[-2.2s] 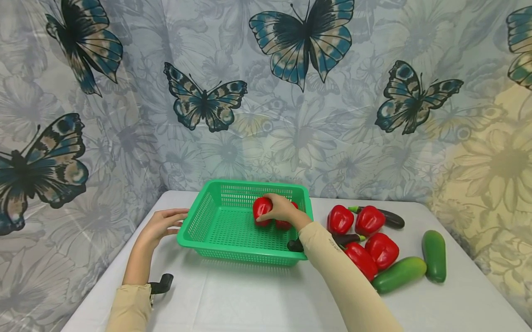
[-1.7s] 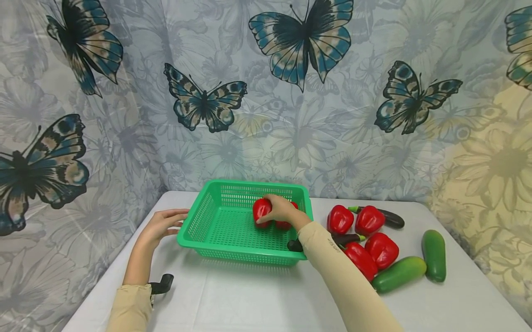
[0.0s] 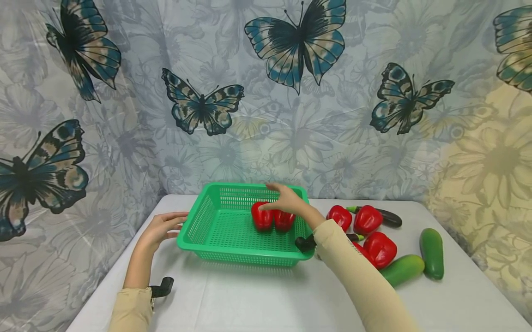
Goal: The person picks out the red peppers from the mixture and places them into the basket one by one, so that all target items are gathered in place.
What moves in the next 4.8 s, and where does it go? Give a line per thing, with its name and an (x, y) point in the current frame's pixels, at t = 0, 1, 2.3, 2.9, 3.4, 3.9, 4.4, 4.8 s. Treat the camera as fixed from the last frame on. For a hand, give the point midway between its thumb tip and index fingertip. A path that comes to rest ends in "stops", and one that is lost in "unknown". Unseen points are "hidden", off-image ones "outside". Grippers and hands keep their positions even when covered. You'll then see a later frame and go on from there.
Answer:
right hand: (270, 196) (292, 187) (353, 194) (374, 204) (381, 213) (380, 217) stops

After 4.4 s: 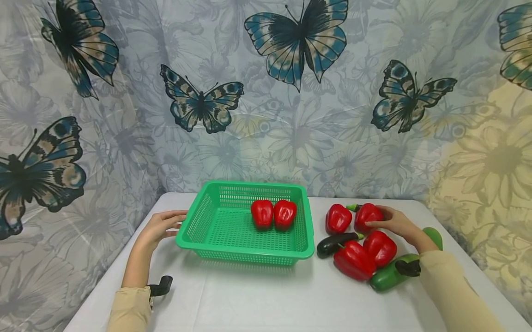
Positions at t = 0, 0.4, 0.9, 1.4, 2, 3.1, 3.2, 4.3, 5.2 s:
red bell pepper: (368, 219) (369, 218) (369, 218) (370, 217) (369, 211) (341, 194) (338, 193) (300, 186) (276, 189)
right hand: (380, 216) (380, 216) (380, 216) (382, 215) (381, 208) (353, 191) (350, 191) (312, 185) (286, 187)

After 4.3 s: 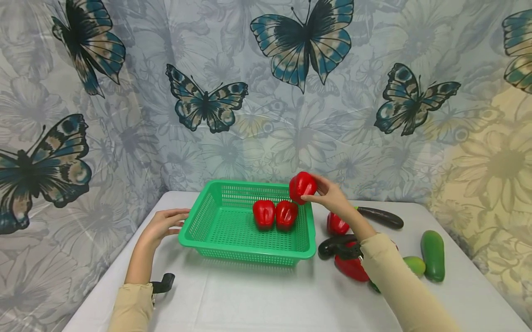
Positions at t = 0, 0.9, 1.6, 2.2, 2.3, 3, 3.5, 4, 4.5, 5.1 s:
red bell pepper: (303, 187) (279, 190) (266, 188) (257, 188) (255, 189) (248, 194) (246, 197) (244, 201) (244, 204) (245, 210)
right hand: (314, 186) (289, 187) (275, 186) (264, 186) (262, 186) (255, 191) (252, 194) (249, 199) (248, 201) (249, 207)

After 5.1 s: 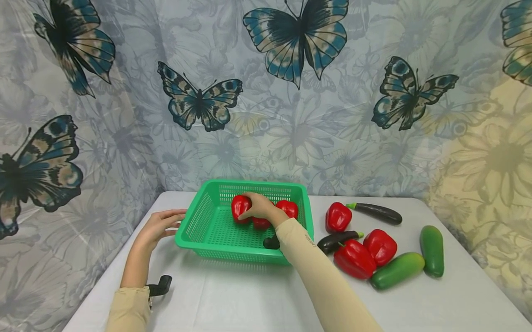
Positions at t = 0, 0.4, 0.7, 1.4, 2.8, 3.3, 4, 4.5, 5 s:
right hand: (247, 206) (246, 206) (246, 204) (256, 191) (307, 188) (343, 201) (382, 225) (388, 239) (387, 241)

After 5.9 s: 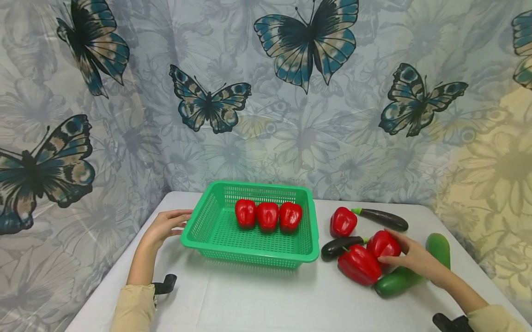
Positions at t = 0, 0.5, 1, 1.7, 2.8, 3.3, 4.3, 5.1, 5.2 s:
red bell pepper: (383, 248) (376, 233) (361, 222) (332, 214) (296, 215) (293, 222) (288, 241) stops
right hand: (391, 244) (386, 228) (371, 216) (342, 209) (302, 209) (296, 218) (289, 240) stops

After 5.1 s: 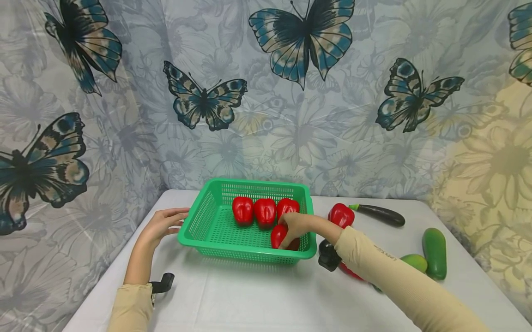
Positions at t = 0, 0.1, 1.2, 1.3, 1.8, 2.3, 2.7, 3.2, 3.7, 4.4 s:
right hand: (287, 237) (287, 237) (288, 231) (289, 229) (301, 219) (322, 215) (342, 226) (358, 244) (365, 249) (368, 251)

